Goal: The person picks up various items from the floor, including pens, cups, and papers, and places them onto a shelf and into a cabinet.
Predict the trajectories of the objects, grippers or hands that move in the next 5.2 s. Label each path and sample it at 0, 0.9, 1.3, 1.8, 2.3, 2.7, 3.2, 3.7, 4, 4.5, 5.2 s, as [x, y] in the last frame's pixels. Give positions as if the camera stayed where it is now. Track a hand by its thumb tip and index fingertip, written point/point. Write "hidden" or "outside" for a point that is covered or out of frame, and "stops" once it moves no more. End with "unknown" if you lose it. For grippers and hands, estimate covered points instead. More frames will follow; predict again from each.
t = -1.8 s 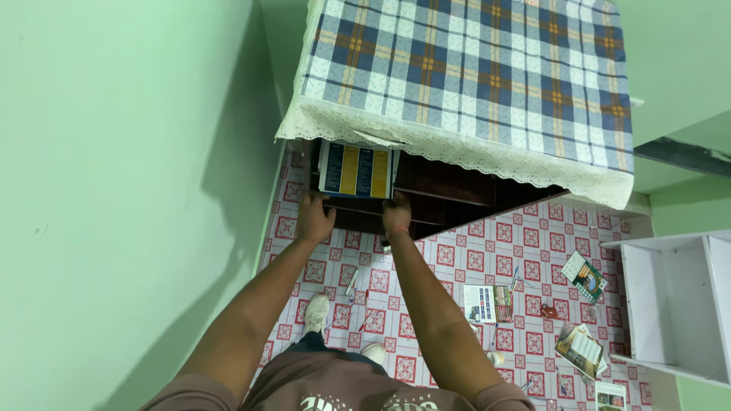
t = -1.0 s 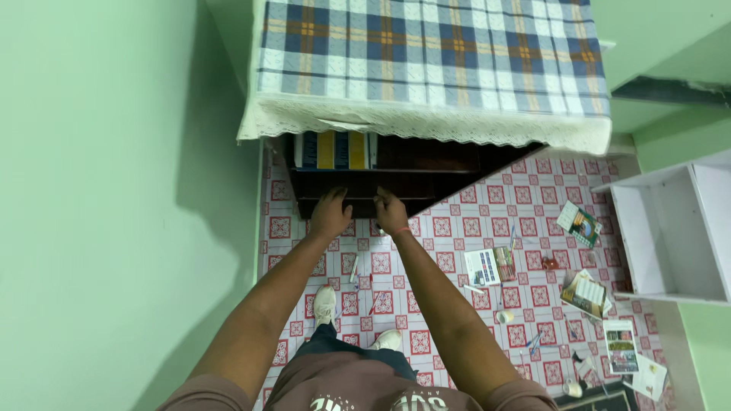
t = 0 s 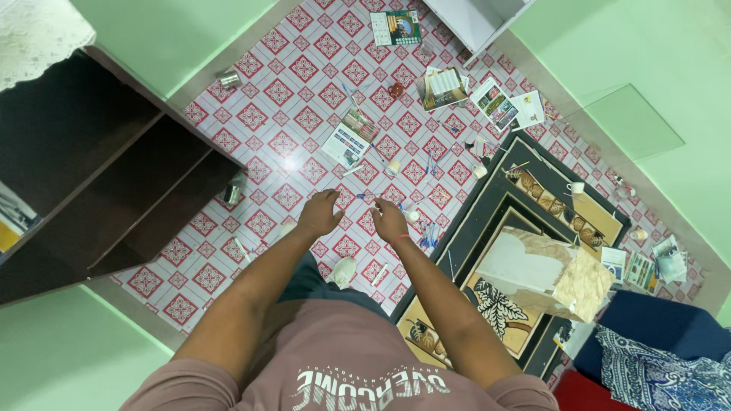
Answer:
white brochure with blue boxes: [349, 139] [349, 139] [355, 139] [356, 140] [355, 145] [360, 135] [360, 126] [327, 142] [256, 189] [101, 247] [12, 234]
left hand: [342, 214]/[338, 192] [351, 147]/[347, 138] [342, 152]/[337, 142] [339, 154]/[331, 144] [333, 147]/[331, 146] [336, 135]/[335, 136] [334, 131]/[331, 127] [304, 179]/[291, 170] [252, 246]/[231, 243] [115, 317]/[90, 320] outside
right hand: [373, 209]/[375, 200] [368, 149]/[369, 148] [361, 157]/[365, 154] [359, 161]/[364, 157] [361, 161]/[363, 162] [365, 151]/[367, 153] [377, 136]/[379, 135] [358, 144]/[359, 140] [296, 179]/[290, 172] [150, 227]/[135, 211] [26, 211]/[6, 198]

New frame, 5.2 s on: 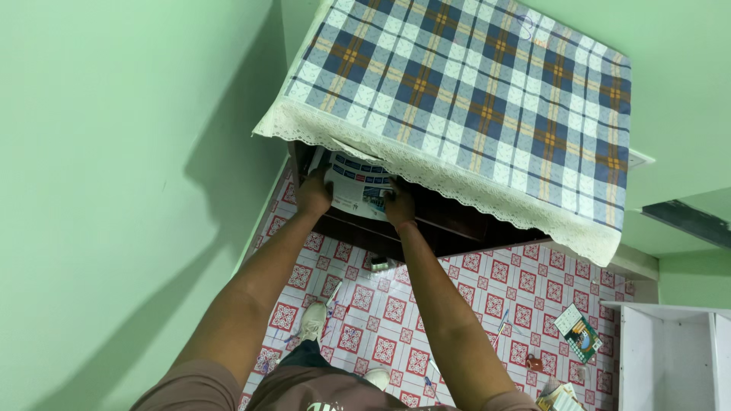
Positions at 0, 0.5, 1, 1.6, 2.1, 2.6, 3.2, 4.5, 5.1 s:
white brochure with blue boxes: [360, 185] [355, 187] [351, 185] [343, 172] [343, 172] hidden hidden hidden hidden
white marker: [435, 364] [435, 364] [435, 364] [435, 364] [435, 364] hidden hidden [438, 404] outside
bunch of blue pens: hidden hidden hidden hidden hidden hidden [478, 407] outside outside
left hand: [331, 182]/[328, 162] [341, 185]/[331, 163] [328, 191]/[336, 176] [408, 286]/[421, 268] outside outside [489, 400]/[490, 400] [436, 404]/[439, 402] outside
right hand: [384, 191]/[388, 177] [365, 188]/[378, 174] [362, 208]/[369, 184] [414, 280]/[422, 261] outside outside outside outside outside

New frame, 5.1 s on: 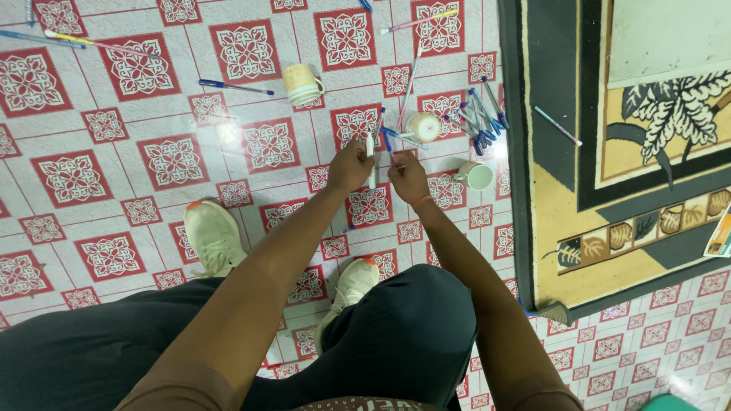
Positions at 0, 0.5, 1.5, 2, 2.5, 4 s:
white marker: [370, 158] [349, 141] [341, 152] stops
bunch of blue pens: [388, 145] [382, 135] [376, 125] [384, 114] [383, 108] [269, 70]
left hand: [373, 160]/[364, 153] [355, 159]/[347, 144] [359, 177]/[356, 169] [362, 172]/[359, 164] [358, 167]/[356, 158] [279, 106]/[261, 97]
right hand: [391, 169]/[394, 161] [399, 150]/[401, 140] [374, 136]/[386, 144] [381, 129]/[379, 136] [381, 123]/[377, 129] [285, 92]/[284, 98]

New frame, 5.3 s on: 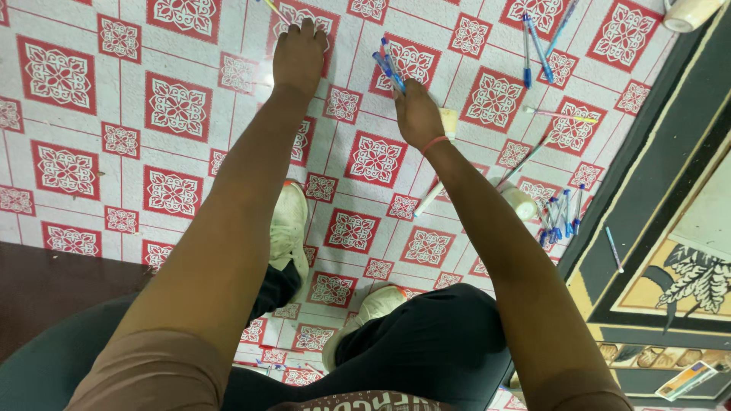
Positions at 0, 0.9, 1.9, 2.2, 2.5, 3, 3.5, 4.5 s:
white marker: [428, 199] [428, 199] [428, 199] [428, 199] [428, 199] [428, 199] [428, 199] [533, 157]
white and peach striped cup: [448, 123] [448, 123] [448, 123] [448, 123] [461, 131] [489, 196] [474, 232] [490, 237]
bunch of blue pens: [392, 71] [507, 136] [568, 214] [574, 223] stops
yellow and pink pencil: [278, 11] [473, 197] hidden hidden hidden hidden hidden hidden
pale blue and pink pencil: [525, 160] [525, 160] [525, 160] [525, 160] [525, 160] [525, 160] [524, 158] [557, 166]
left hand: [313, 49]/[317, 35] [490, 139]/[491, 128] [458, 200]/[466, 188] [476, 190]/[484, 182] [461, 160]/[487, 139] [489, 192]/[491, 182] [472, 225]/[475, 217] [536, 179]/[536, 167]
right hand: [397, 93]/[404, 92] [496, 161]/[497, 160] [562, 224]/[571, 223] [566, 234]/[576, 230] [538, 210]/[552, 202] [563, 228]/[570, 221] [525, 173]/[532, 179] [549, 190]/[551, 185]

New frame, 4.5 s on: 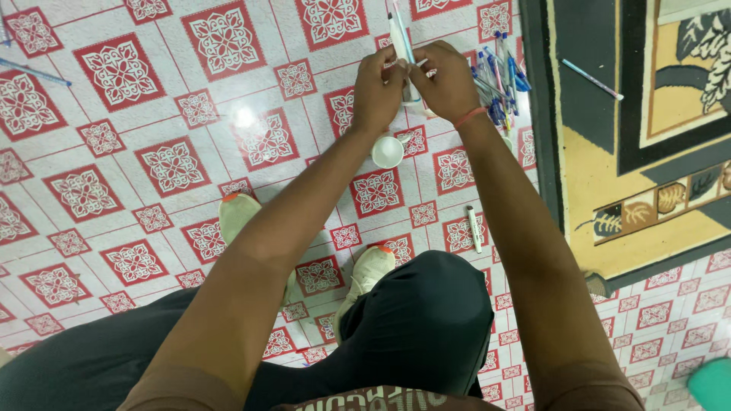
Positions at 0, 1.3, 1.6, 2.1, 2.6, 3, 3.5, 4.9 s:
white marker: [396, 41] [505, 93] [505, 93] [505, 93] hidden hidden hidden hidden
white cup with handle: hidden [487, 149] [483, 150] [456, 162] outside hidden hidden hidden
left hand: [405, 62]/[400, 50] [394, 171]/[392, 125] [386, 167]/[384, 134] [389, 170]/[377, 125] outside unknown
right hand: [411, 66]/[412, 59] [471, 159]/[502, 123] [471, 159]/[495, 132] [441, 172]/[462, 136] outside unknown

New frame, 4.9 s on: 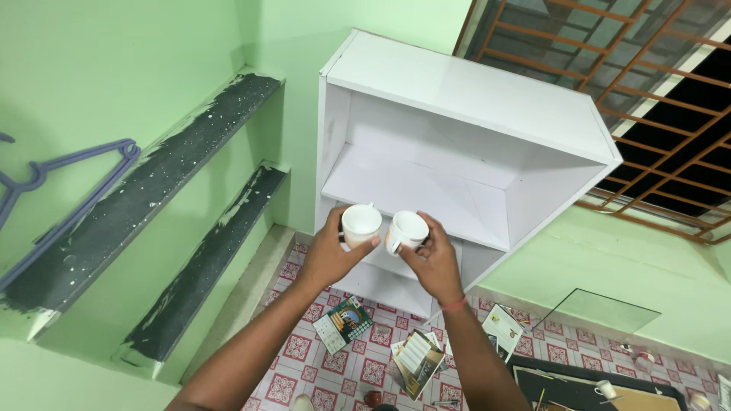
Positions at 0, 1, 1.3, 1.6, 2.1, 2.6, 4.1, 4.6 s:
white and peach striped cup: [361, 225] [370, 54] [368, 51] [369, 54] [369, 57] [362, 67] hidden hidden
white cup with handle: [408, 232] [402, 62] [398, 62] [400, 61] [399, 64] [396, 74] hidden hidden
left hand: [377, 242]/[354, 210] [383, 67]/[360, 45] [379, 66]/[357, 45] [377, 73]/[353, 34] [374, 76]/[358, 40] [370, 74]/[347, 50] outside outside
right hand: [400, 249]/[416, 216] [392, 71]/[413, 46] [390, 70]/[411, 44] [390, 72]/[411, 43] [391, 75]/[412, 44] [416, 71]/[420, 63] outside outside

